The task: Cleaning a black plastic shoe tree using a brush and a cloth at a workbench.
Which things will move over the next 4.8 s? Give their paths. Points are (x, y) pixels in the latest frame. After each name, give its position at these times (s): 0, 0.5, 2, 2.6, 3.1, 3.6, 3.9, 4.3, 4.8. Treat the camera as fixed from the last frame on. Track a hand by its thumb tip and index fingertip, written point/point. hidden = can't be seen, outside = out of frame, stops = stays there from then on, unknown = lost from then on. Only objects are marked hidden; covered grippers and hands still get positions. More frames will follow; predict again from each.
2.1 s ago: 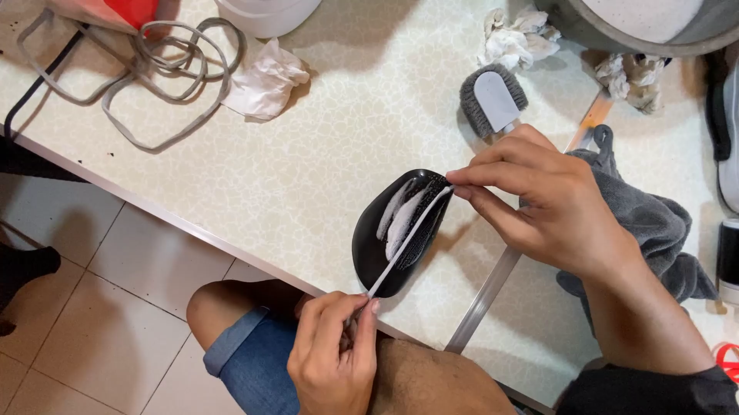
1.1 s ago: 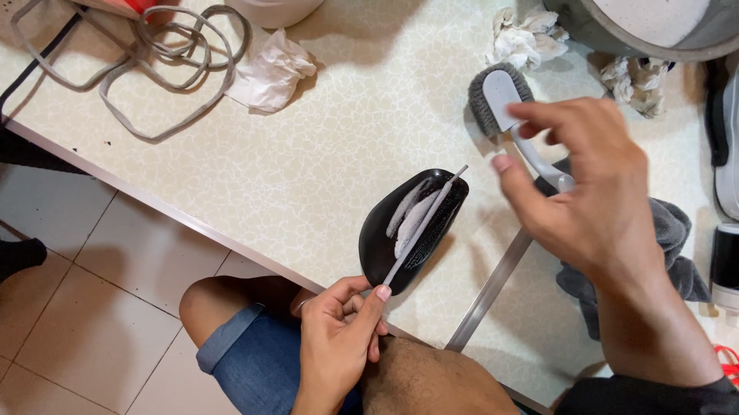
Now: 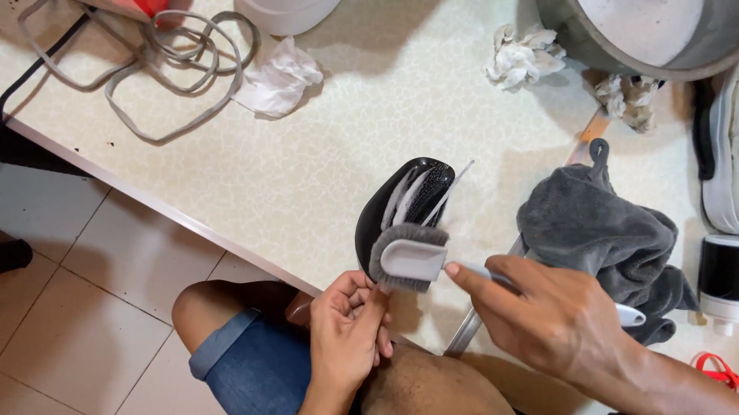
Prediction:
light grey flat shoelace: (436, 210) (427, 220) (392, 250) (410, 193) (397, 232) (391, 237) (393, 233) (404, 204) (393, 229)
grey long-handled scrub brush: (485, 274) (469, 276) (497, 225) (470, 261) (505, 202) (490, 211) (496, 203) (464, 280) (506, 209)
left hand: (388, 279)/(386, 299) (387, 283)/(389, 296) (383, 276)/(381, 296) (381, 276)/(382, 289) (381, 274)/(382, 292) (379, 273)/(380, 294) (381, 274)/(382, 290) (377, 298)/(382, 289) (379, 273)/(379, 293)
right hand: (478, 289)/(453, 269) (449, 281)/(432, 270) (462, 231)/(480, 258) (465, 265)/(436, 257) (511, 189)/(463, 169) (489, 202)/(447, 184) (486, 212)/(444, 195) (459, 278)/(433, 268) (501, 188)/(453, 169)

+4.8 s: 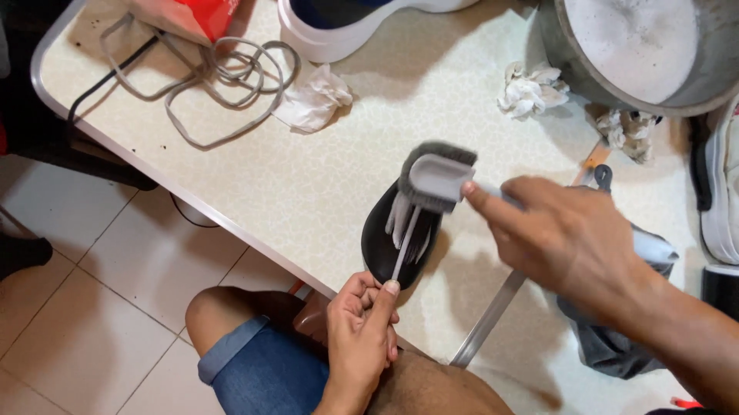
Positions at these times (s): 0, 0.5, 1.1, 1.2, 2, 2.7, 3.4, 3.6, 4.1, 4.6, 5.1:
light grey flat shoelace: (406, 240) (388, 235) (392, 232) (390, 232) (396, 238) (430, 276) (522, 319) (450, 282) (423, 267) (440, 257) (434, 223)
grey long-handled scrub brush: (512, 204) (541, 229) (539, 202) (523, 233) stops
dark grey cloth: (612, 288) (612, 288) (612, 288) (612, 288) (583, 290) (554, 292) (594, 275) (630, 248) (638, 204) stops
left hand: (392, 280)/(392, 299) (393, 281)/(391, 297) (397, 284)/(394, 303) (394, 286)/(393, 304) (400, 300)/(399, 309) (459, 329)/(450, 332) (468, 341)/(458, 349) (424, 312)/(418, 327) (402, 303)/(397, 316) (395, 291)/(393, 304) (400, 302)/(402, 302)
right hand: (506, 206)/(464, 185) (510, 220)/(494, 202) (532, 208)/(527, 178) (544, 221)/(570, 176) unknown

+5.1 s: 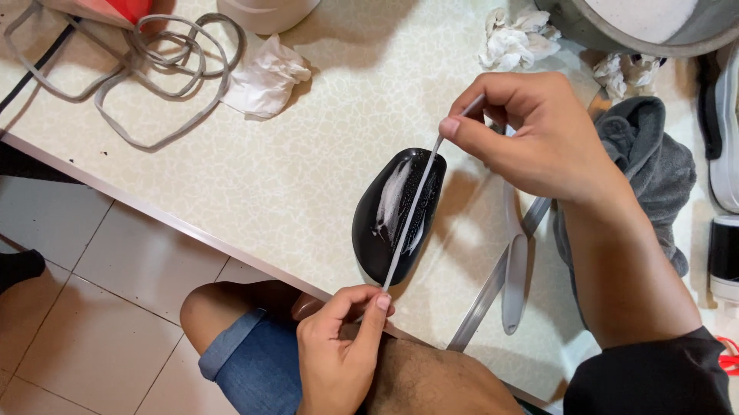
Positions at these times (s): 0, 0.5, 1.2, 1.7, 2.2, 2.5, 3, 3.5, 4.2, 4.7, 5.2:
light grey flat shoelace: (412, 210) (418, 191) (419, 177) (417, 187) (416, 188) (420, 187) (422, 190) (429, 183) (429, 175) (431, 174) (445, 209)
grey long-handled scrub brush: (512, 219) (512, 219) (512, 219) (512, 219) (512, 219) (512, 219) (512, 219) (479, 295) (476, 283) (493, 270) (466, 292)
black plastic shoe tree: (397, 216) (397, 216) (397, 216) (397, 216) (397, 216) (397, 216) (397, 216) (397, 216) (397, 216) (397, 216) (386, 239)
left hand: (383, 298)/(386, 296) (387, 298)/(388, 293) (383, 294)/(379, 284) (381, 288)/(383, 283) (393, 287)/(388, 292) (398, 294)/(387, 278) (392, 282)/(380, 280) (389, 298)/(363, 267) (391, 283)/(351, 258) (388, 276)/(349, 277) (378, 305)/(341, 316)
right hand: (443, 123)/(453, 137) (442, 79)/(450, 99) (452, 66)/(453, 78) (442, 87)/(440, 93) (446, 84)/(445, 95) (447, 85)/(445, 91) (490, 237)/(520, 193) (484, 302)/(437, 280) (467, 283)/(436, 268) (490, 261)/(451, 245) (472, 291)/(437, 281)

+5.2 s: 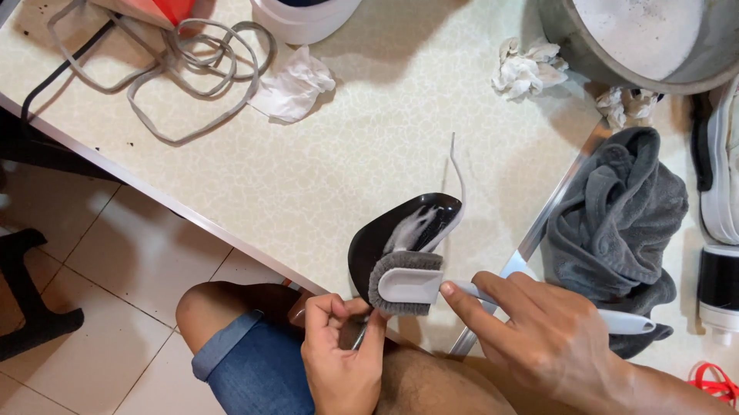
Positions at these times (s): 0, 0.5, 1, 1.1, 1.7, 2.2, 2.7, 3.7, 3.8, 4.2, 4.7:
light grey flat shoelace: (455, 221) (423, 217) (434, 225) (414, 261) (419, 264) (434, 234) (411, 276) (434, 235) (417, 268) (412, 249) (415, 268)
grey long-handled scrub brush: (485, 295) (474, 288) (472, 296) (518, 242) (518, 258) (487, 304) (525, 271) (493, 315) (520, 261) (549, 232) (516, 256)
black plastic shoe tree: (402, 244) (376, 253) (399, 259) (396, 267) (404, 274) (410, 264) (407, 274) (412, 267) (407, 279) (412, 270) (407, 278)
left hand: (384, 310)/(348, 319) (377, 322)/(360, 323) (385, 325)/(399, 348) (384, 327)/(396, 357) (392, 328)/(399, 360) (395, 329)/(404, 353) (396, 330)/(406, 354) (394, 334)/(405, 354) (396, 333)/(406, 359) (395, 334)/(404, 361) (393, 336)/(405, 355)
right hand: (481, 300)/(448, 288) (469, 289)/(434, 281) (460, 308)/(436, 284) (495, 256)/(466, 242) (499, 271)/(460, 254) (465, 330)/(441, 297) (499, 280)/(466, 257) (480, 321)/(449, 294) (492, 274)/(464, 252) (511, 232)/(488, 213) (491, 272)/(461, 254)

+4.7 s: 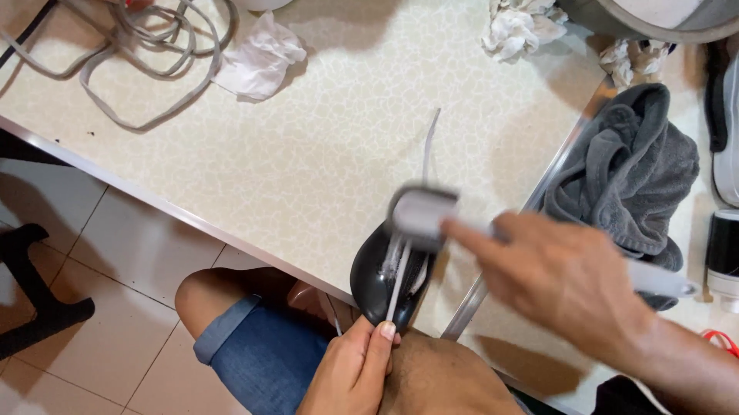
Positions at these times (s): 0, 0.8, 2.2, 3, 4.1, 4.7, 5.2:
light grey flat shoelace: (406, 251) (418, 226) (408, 216) (410, 223) (429, 215) (425, 206) (413, 205)
grey long-handled scrub brush: (508, 237) (541, 205) (600, 169) stops
black plastic shoe tree: (394, 265) (402, 257) (390, 258) (396, 254) (389, 253) (383, 248) (388, 255)
left hand: (385, 323)/(400, 339) (386, 323)/(398, 342) (380, 316)/(392, 341) (387, 316)/(399, 340) (373, 309)/(398, 335) (375, 315)/(394, 333) (380, 322)/(394, 340)
right hand: (483, 254)/(450, 236) (497, 225)/(465, 203) (559, 152)/(536, 131) (405, 143)/(433, 163) (495, 103)/(477, 125) (487, 93)/(473, 113) (447, 103)/(435, 101)

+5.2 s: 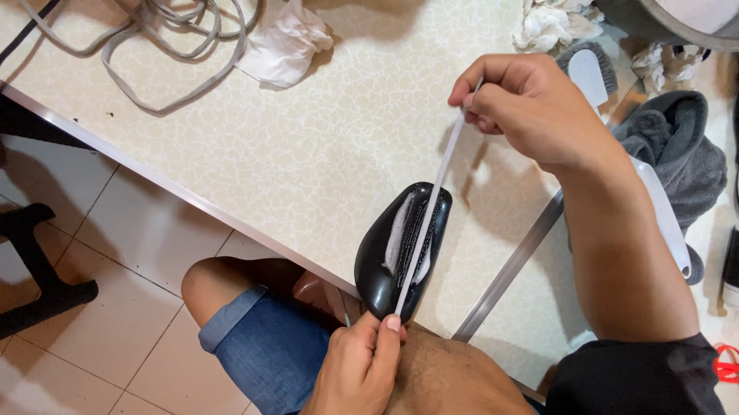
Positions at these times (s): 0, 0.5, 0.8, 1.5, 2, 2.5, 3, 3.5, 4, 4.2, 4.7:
light grey flat shoelace: (433, 202) (435, 217) (439, 210) (440, 199) (414, 211) (429, 224) (441, 204) (427, 232) (437, 199) (439, 203) (425, 220)
grey long-handled scrub brush: (635, 165) (619, 151) (637, 156) (514, 295) (575, 209) (564, 208) (501, 293) (545, 212) (508, 251) (519, 266) (540, 192)
black plastic shoe tree: (402, 251) (404, 254) (406, 251) (409, 242) (394, 248) (410, 255) (415, 242) (411, 251) stops
left hand: (393, 319)/(405, 338) (393, 319)/(389, 350) (388, 312)/(402, 338) (391, 314)/(399, 337) (379, 312)/(393, 341) (394, 312)/(407, 337) (400, 311)/(410, 328) (401, 310)/(406, 335) (401, 309)/(410, 330) (399, 310)/(409, 330) (396, 312)/(409, 335)
right hand: (475, 99)/(463, 96) (600, 138)/(603, 123) (612, 153)/(624, 129) (440, 288)/(485, 286) (478, 222)/(492, 225) (479, 197)/(488, 220) (428, 276)/(482, 292) (458, 205)/(521, 247) (435, 242)/(491, 267) (450, 234)/(507, 264) (455, 189)/(515, 232)

